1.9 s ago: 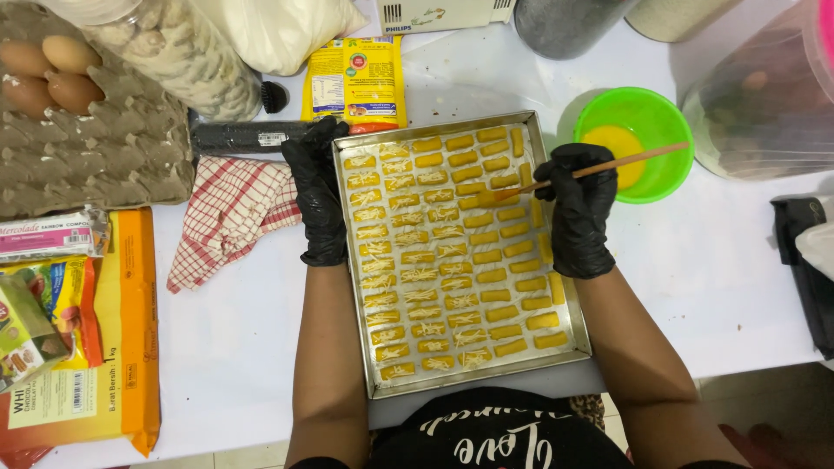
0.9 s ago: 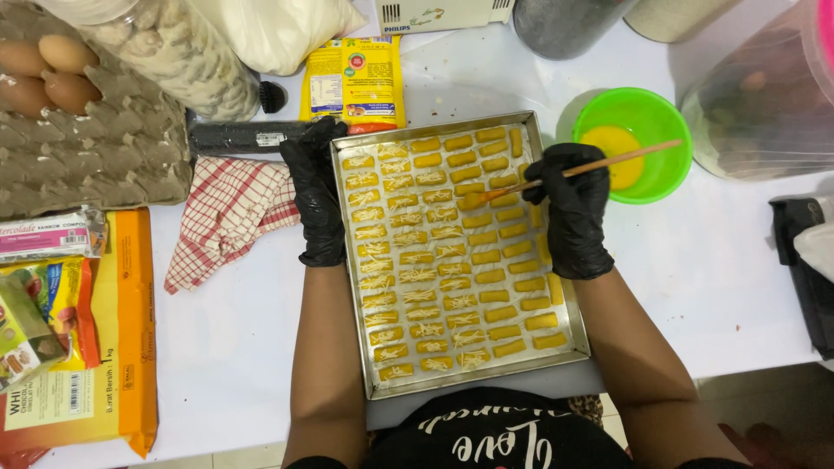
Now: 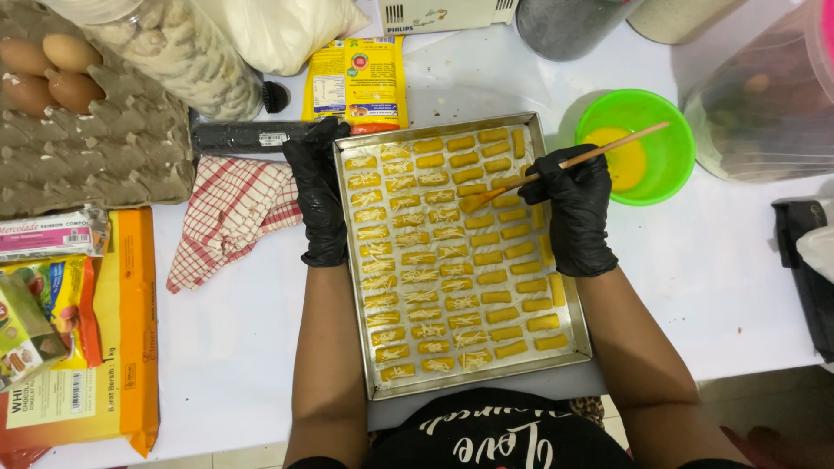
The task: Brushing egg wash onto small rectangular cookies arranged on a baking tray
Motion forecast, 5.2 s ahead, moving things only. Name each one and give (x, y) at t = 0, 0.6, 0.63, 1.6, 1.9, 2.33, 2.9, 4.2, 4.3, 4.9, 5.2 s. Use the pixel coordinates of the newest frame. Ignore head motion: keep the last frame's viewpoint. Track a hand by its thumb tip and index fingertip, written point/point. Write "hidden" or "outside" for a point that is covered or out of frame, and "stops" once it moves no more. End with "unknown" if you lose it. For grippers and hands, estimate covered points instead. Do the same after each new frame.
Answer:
wooden-handled pastry brush: (567, 164) (583, 164) (589, 164) (584, 165) (600, 163) (596, 164) (603, 162) (560, 173) (569, 170) (593, 166) (563, 174)
right hand: (536, 158)/(550, 165) (552, 154)/(565, 162) (557, 151)/(570, 162) (556, 156)/(549, 161) (568, 157)/(571, 150) (556, 157)/(565, 151) (560, 157)/(574, 152) (524, 167)/(539, 157) (537, 163)/(553, 153) (548, 157)/(566, 153) (524, 167)/(542, 158)

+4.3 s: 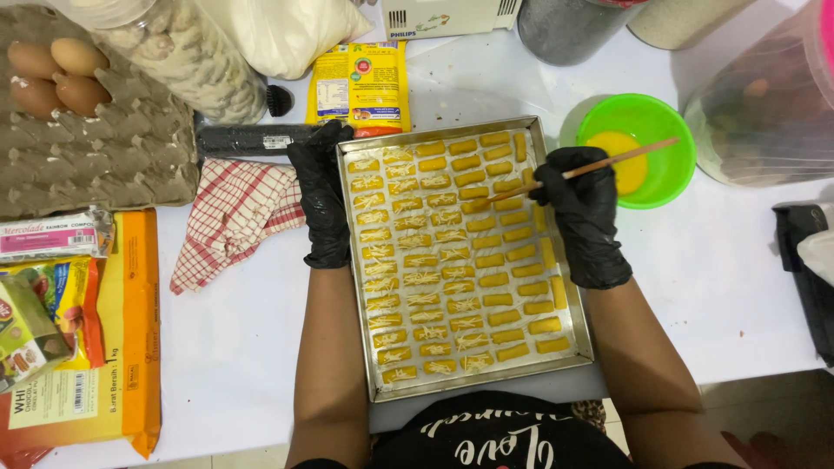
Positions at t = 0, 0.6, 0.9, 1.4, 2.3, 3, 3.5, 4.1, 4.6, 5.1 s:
wooden-handled pastry brush: (572, 173) (596, 170) (565, 177) (567, 175) (571, 173) (592, 172) (572, 169) (579, 172) (558, 175) (555, 192)
right hand: (540, 166)/(555, 157) (551, 160)/(568, 157) (527, 171)/(544, 162) (531, 167)/(548, 160) (539, 169)/(551, 153) (555, 161)/(564, 152) (542, 161)/(555, 156) (547, 161)/(561, 157) (524, 169)/(533, 162) (518, 186)/(528, 171)

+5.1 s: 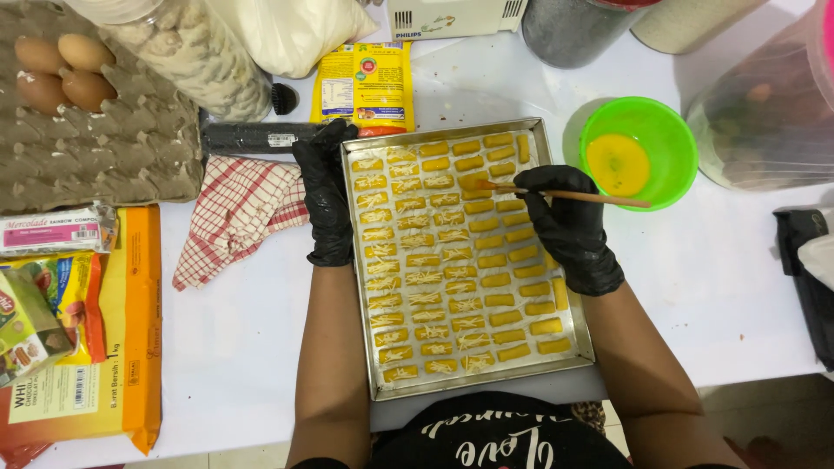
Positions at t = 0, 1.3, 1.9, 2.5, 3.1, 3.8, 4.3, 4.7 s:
wooden-handled pastry brush: (558, 193) (542, 202) (560, 189) (744, 156) (695, 147) (710, 149) (715, 146) (612, 159)
right hand: (522, 187)/(532, 172) (512, 193)/(510, 186) (533, 180)/(531, 176) (727, 142)/(732, 139) (670, 132)/(668, 132) (693, 132)/(697, 137) (732, 136)/(718, 147) (620, 157)/(630, 147)

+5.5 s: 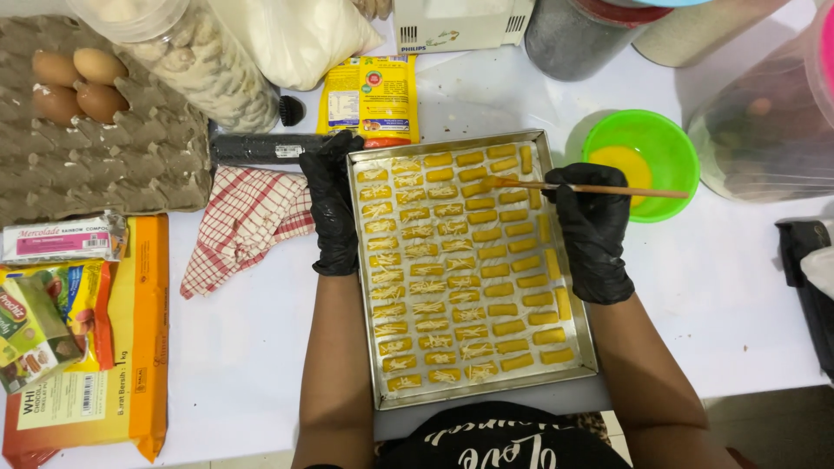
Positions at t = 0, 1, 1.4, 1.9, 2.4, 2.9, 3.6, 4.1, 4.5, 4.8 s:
wooden-handled pastry brush: (585, 188) (588, 198) (585, 187) (584, 186) (572, 187) (564, 186) (537, 196) (552, 190) stops
right hand: (555, 183)/(576, 170) (555, 192)/(570, 176) (558, 194)/(568, 173) (560, 186)/(586, 168) (546, 184)/(567, 169) (541, 181)/(553, 170) (510, 191)/(523, 182) (534, 182)/(545, 174) (531, 179)/(543, 181) (527, 181)/(543, 177)

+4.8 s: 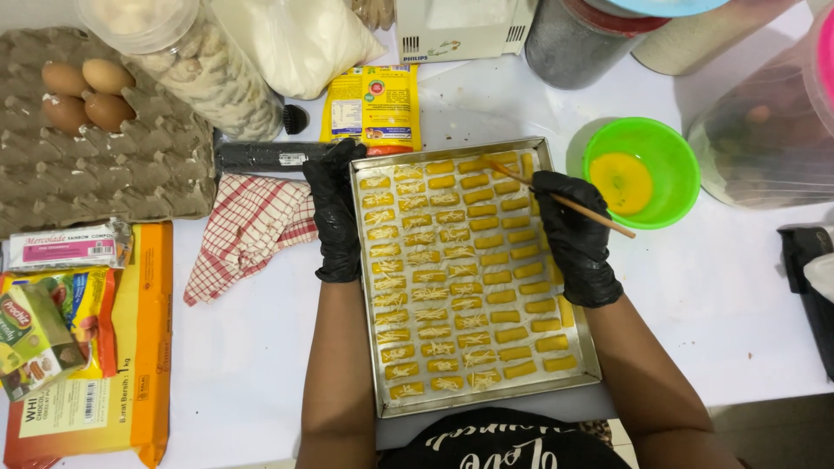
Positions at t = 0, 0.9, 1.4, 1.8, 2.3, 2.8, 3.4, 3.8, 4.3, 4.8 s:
wooden-handled pastry brush: (558, 198) (579, 196) (607, 195) (605, 194) (580, 198) (580, 205) (599, 207) (597, 206) (624, 204) (728, 174)
right hand: (528, 190)/(544, 186) (550, 201)/(562, 180) (560, 201)/(576, 180) (570, 198)/(591, 175) (551, 208)/(578, 180) (554, 210)/(572, 190) (562, 204)/(585, 192) (560, 208)/(579, 194) (592, 202)/(615, 190) (707, 161)/(718, 164)

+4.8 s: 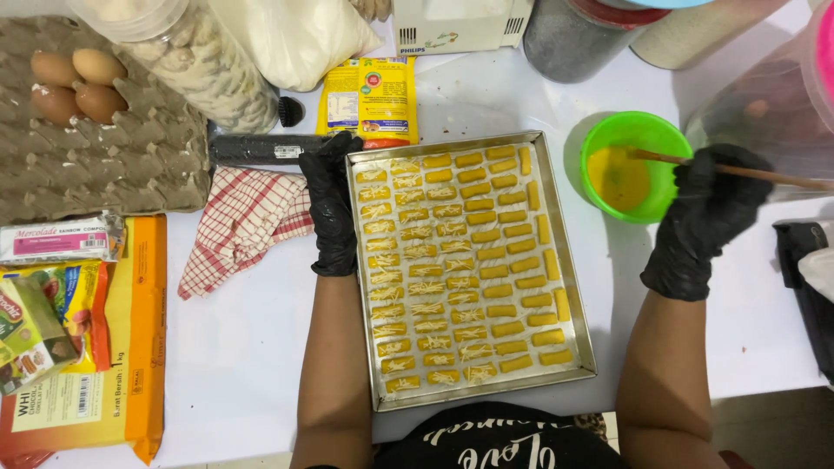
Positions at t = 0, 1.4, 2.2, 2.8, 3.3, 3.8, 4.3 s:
wooden-handled pastry brush: (730, 169) (715, 170) (586, 181) (581, 187) (598, 192) (608, 187) (597, 191)
left hand: (305, 158)/(342, 138) (306, 157)/(343, 137) (321, 187)/(330, 140) (303, 165)/(345, 136) (307, 173)/(344, 138) (307, 170)/(344, 133) (303, 157)/(346, 130)
right hand: (709, 156)/(720, 160) (707, 152)/(708, 160) (620, 171)/(626, 170) (558, 172)/(562, 179) (571, 175)/(566, 187) (573, 176)/(576, 179) (578, 185)/(591, 180)

